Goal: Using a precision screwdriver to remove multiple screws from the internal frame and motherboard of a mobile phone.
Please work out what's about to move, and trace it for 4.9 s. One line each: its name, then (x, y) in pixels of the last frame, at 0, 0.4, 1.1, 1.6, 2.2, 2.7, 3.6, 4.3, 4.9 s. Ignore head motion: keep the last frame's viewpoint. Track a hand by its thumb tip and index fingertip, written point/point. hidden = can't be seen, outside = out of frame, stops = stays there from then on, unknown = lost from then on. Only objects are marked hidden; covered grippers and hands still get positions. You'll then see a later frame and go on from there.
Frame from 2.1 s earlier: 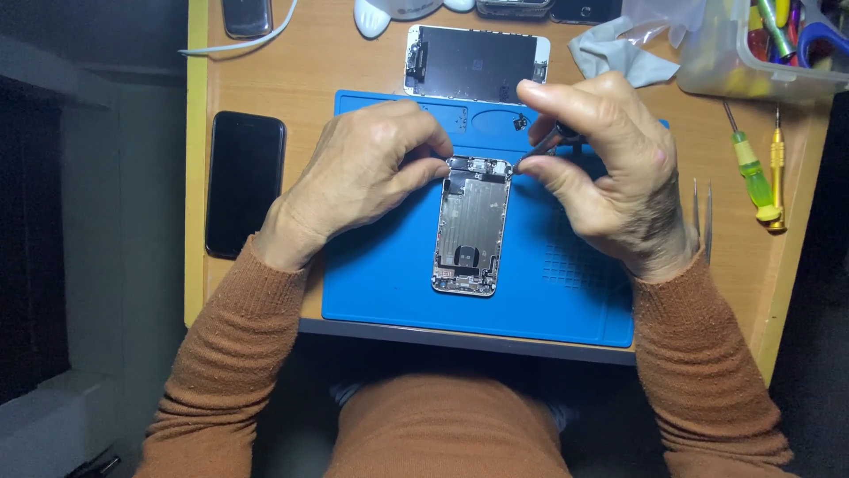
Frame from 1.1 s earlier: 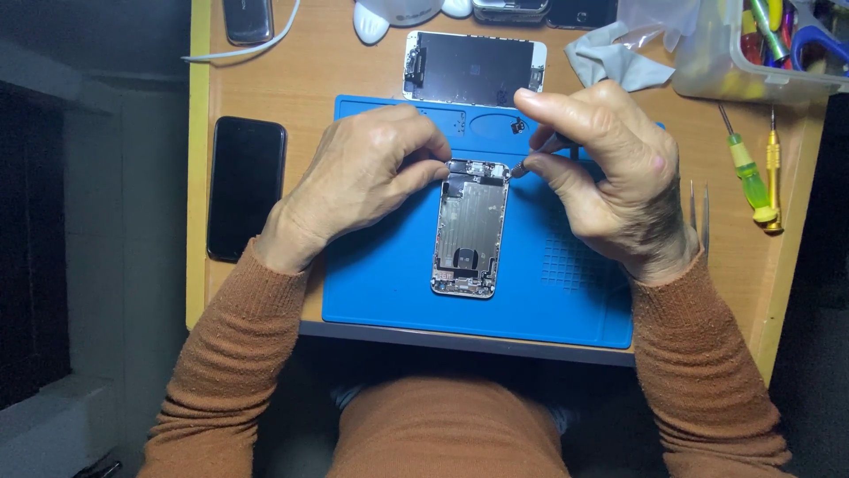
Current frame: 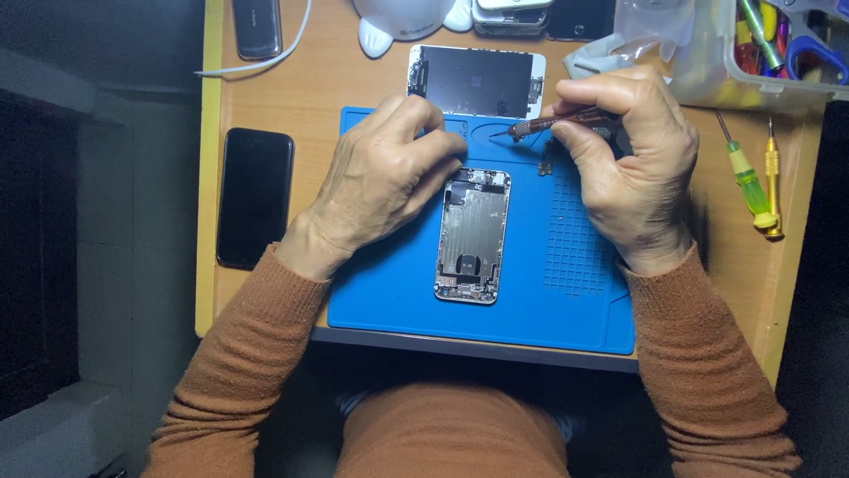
brown precision screwdriver: (550, 122) (546, 120) (546, 120) (566, 123) (531, 163) (520, 164) (516, 163) (503, 168) (501, 169)
left hand: (462, 155)/(456, 147) (467, 154)/(458, 141) (487, 178)/(473, 132) (469, 155)/(460, 138) (450, 174)/(441, 163) stops
right hand: (554, 111)/(566, 89) (550, 113)/(553, 95) (559, 110)/(566, 88) (573, 102)/(597, 65) (535, 148)/(554, 107) (519, 150)/(530, 118) (513, 150)/(524, 119) (494, 164)/(498, 132) (488, 167)/(484, 131)

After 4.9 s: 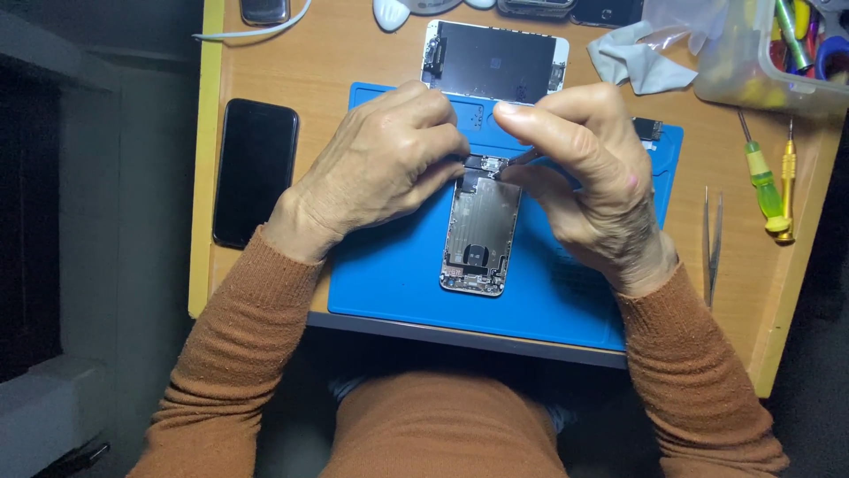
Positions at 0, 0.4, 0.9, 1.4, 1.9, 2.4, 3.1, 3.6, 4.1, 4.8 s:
brown precision screwdriver: (523, 158) (526, 153) (529, 151) (528, 152) (530, 150) (529, 152) (535, 151) (568, 115) (558, 115) (559, 113)
left hand: (465, 160)/(454, 149) (466, 162)/(454, 151) (463, 162)/(455, 149) (464, 163)/(455, 151) (465, 162)/(455, 149) (464, 162)/(454, 149) (464, 162)/(454, 149) (467, 147)/(458, 135) (469, 143)/(462, 131) (473, 138)/(467, 124)
right hand: (507, 155)/(510, 116) (526, 140)/(530, 91) (537, 135)/(531, 92) (534, 140)/(533, 96) (528, 144)/(535, 95) (522, 144)/(529, 106) (539, 136)/(543, 99) (579, 105)/(598, 68) (570, 108)/(576, 80) (570, 108)/(576, 75)

